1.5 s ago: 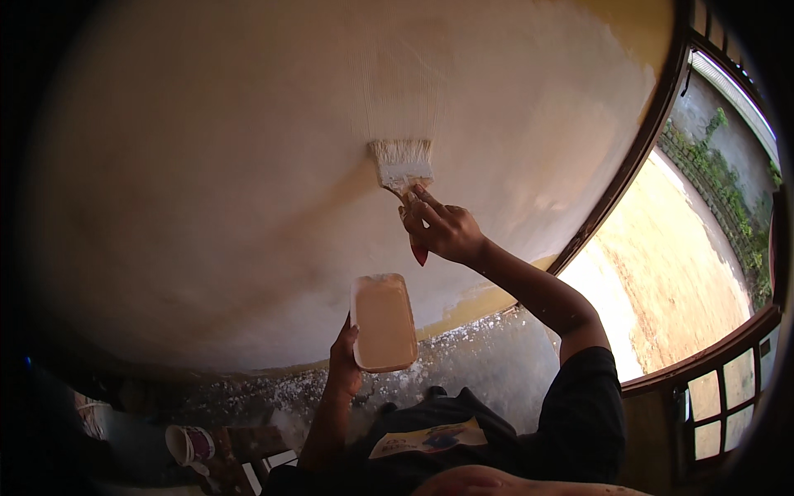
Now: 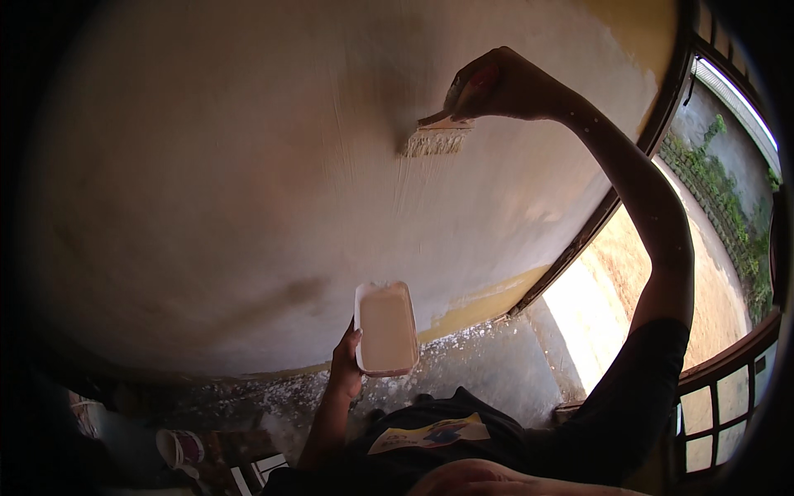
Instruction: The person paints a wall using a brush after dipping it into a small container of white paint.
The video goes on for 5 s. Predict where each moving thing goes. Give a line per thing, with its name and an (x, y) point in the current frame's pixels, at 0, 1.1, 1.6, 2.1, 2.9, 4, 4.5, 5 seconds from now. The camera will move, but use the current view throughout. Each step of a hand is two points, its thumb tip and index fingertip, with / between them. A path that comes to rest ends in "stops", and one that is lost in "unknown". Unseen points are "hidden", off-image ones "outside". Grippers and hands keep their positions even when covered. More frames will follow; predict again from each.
wide paintbrush with red-tipped handle: (444, 123) (492, 32) (456, 89) (451, 101) (421, 195) (428, 305) (421, 334) (448, 343)
small rectangular white paint container: (386, 329) (394, 316) (392, 316) (391, 313) (392, 325) (392, 344) (404, 354) (427, 355)
left hand: (358, 330)/(366, 315) (367, 318)/(375, 303) (363, 319)/(368, 301) (363, 316)/(368, 299) (365, 329)/(370, 313) (372, 348)/(369, 332) (383, 361)/(381, 345) (405, 366)/(400, 344)
right hand: (466, 117)/(458, 109) (502, 69)/(492, 52) (453, 133)/(448, 124) (451, 149)/(444, 134) (425, 231)/(416, 221) (442, 301)/(440, 299) (431, 322)/(429, 327) (455, 347)/(472, 343)

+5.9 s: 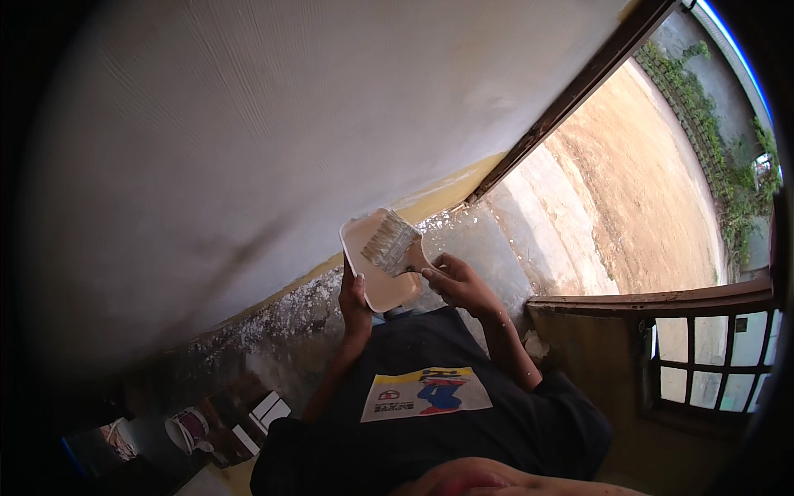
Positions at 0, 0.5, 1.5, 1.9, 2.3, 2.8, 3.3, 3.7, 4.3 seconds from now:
wide paintbrush with red-tipped handle: (408, 254) (430, 242) (499, 172) (495, 160) (496, 156) (484, 160) (475, 179) (470, 175) (470, 155)
small rectangular white paint container: (381, 262) (398, 249) (446, 207) (442, 207) (444, 220) (441, 212) (444, 213) (440, 215) (438, 218)
left hand: (360, 278)/(350, 255) (375, 261)/(366, 238) (433, 223)/(418, 209) (429, 219)/(417, 206) (427, 230)/(415, 218) (430, 228)/(420, 216) (432, 227)/(423, 217) (429, 229)/(416, 219) (428, 232)/(416, 221)
right hand: (427, 271)/(431, 276) (444, 256)/(437, 263) (511, 182)/(501, 188) (503, 167)/(495, 175) (502, 163)/(494, 172) (489, 167)/(483, 174) (481, 183)/(476, 194) (473, 177)/(466, 181) (473, 152)/(477, 153)

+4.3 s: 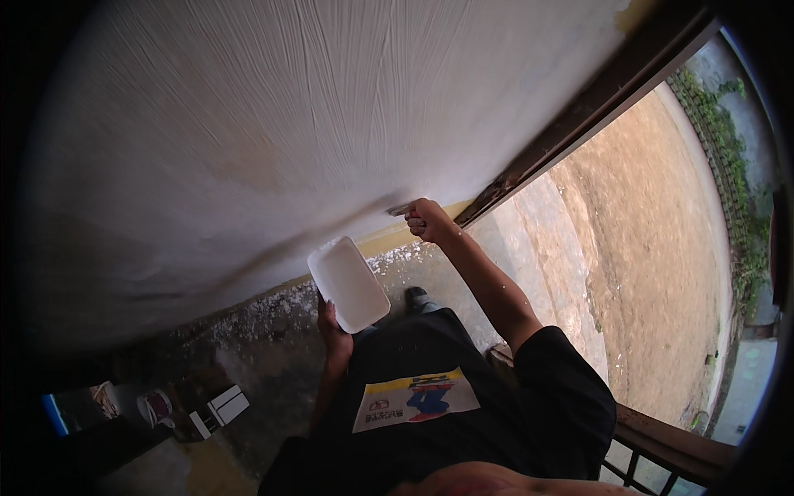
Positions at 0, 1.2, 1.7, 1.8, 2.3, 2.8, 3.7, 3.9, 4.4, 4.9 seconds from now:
wide paintbrush with red-tipped handle: (403, 211) (414, 218) (416, 236) (417, 239) (417, 220) (432, 206) (405, 234) (406, 239) (399, 221) (407, 210)
right hand: (408, 207)/(412, 209) (417, 228)/(407, 231) (417, 241)/(414, 253) (417, 244)/(414, 254) (418, 225)/(413, 235) (435, 219)/(423, 231) (406, 238)/(405, 252) (406, 241)/(402, 256) (396, 222)/(389, 225) (415, 216)/(404, 222)

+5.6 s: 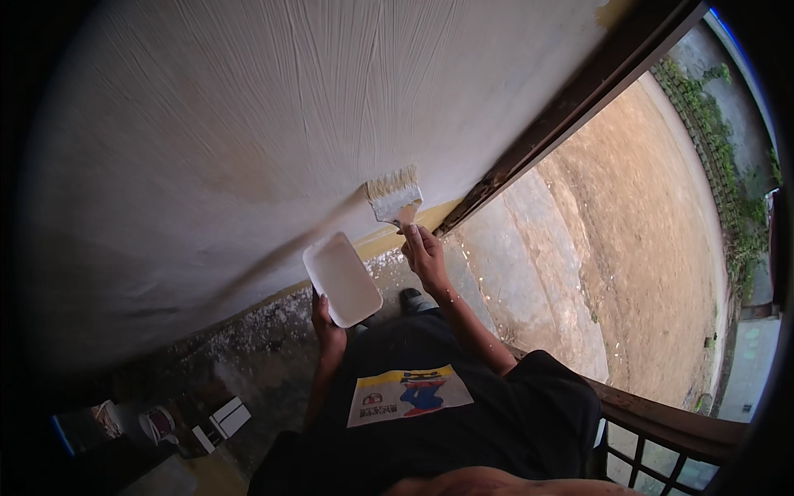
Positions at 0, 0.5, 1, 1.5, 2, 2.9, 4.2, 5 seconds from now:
wide paintbrush with red-tipped handle: (402, 212) (394, 231) (394, 244) (381, 230) (395, 220) (415, 207) (400, 237) (394, 225)
small rectangular white paint container: (342, 279) (338, 282) (334, 289) (329, 288) (334, 284) (344, 283) (343, 289) (338, 287)
left hand: (322, 297)/(324, 280) (318, 300)/(316, 283) (315, 308)/(314, 291) (312, 307)/(311, 290) (316, 301)/(316, 285) (324, 298)/(324, 280) (323, 307)/(320, 291) (317, 304)/(320, 289)
right hand: (411, 227)/(398, 233) (400, 239)/(394, 247) (395, 245)/(394, 258) (384, 228)/(383, 233) (400, 220)/(396, 230) (424, 226)/(409, 233) (400, 240)/(400, 255) (396, 229)/(395, 244)

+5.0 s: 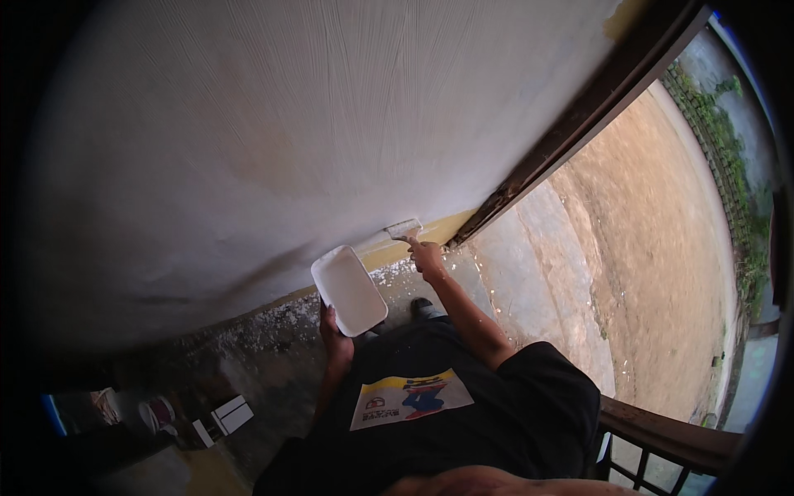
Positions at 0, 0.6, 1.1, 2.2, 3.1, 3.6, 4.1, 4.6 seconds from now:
wide paintbrush with red-tipped handle: (408, 233) (427, 208) (444, 183) (422, 239) (487, 180) (463, 195) (440, 230) (456, 219)
small rectangular white paint container: (350, 290) (364, 289) (368, 289) (360, 288) (391, 276) (398, 278) (401, 277) (398, 271)
left hand: (328, 305)/(332, 291) (342, 302)/(342, 285) (345, 302)/(347, 284) (340, 303)/(340, 286) (372, 289)/(372, 274) (381, 294)/(380, 279) (381, 293)/(379, 276) (377, 283)/(375, 267)
right hand: (410, 237)/(408, 251) (437, 220)/(425, 234) (452, 206)/(435, 222) (425, 242)/(422, 257) (499, 195)/(482, 207) (466, 208)/(457, 220) (442, 236)/(440, 251) (459, 221)/(457, 235)

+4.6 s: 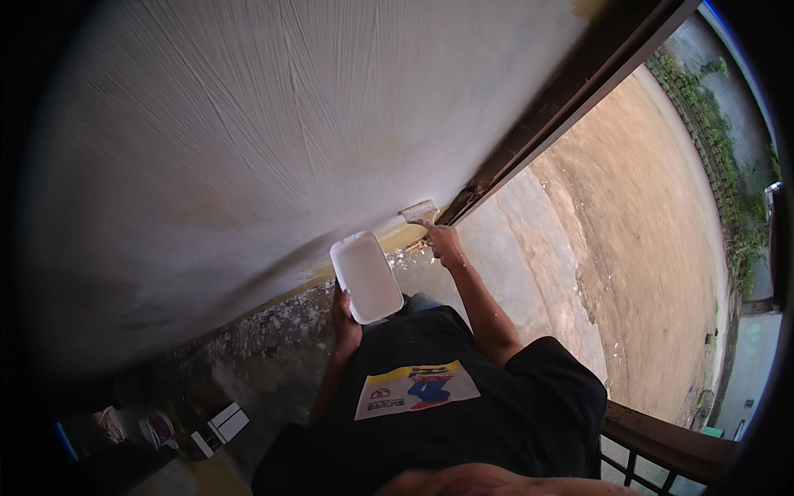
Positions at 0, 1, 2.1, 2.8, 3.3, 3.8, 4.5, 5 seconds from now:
wide paintbrush with red-tipped handle: (424, 218) (516, 124) (468, 196) (478, 223) (485, 215) (478, 220) (480, 230) (478, 220)
small rectangular white paint container: (366, 278) (403, 265) (410, 252) (440, 238) (457, 239) stops
left hand: (345, 292)/(343, 275) (383, 279)/(376, 258) (392, 270)/(381, 250) (418, 250)/(410, 226) (434, 249)/(421, 222) stops
right hand: (428, 220)/(426, 235) (529, 145)/(510, 164) (481, 216)/(482, 218) (503, 224)/(501, 219) (492, 221)/(486, 206) (487, 232)/(484, 210) (489, 244)/(488, 222) (488, 234)/(486, 211)

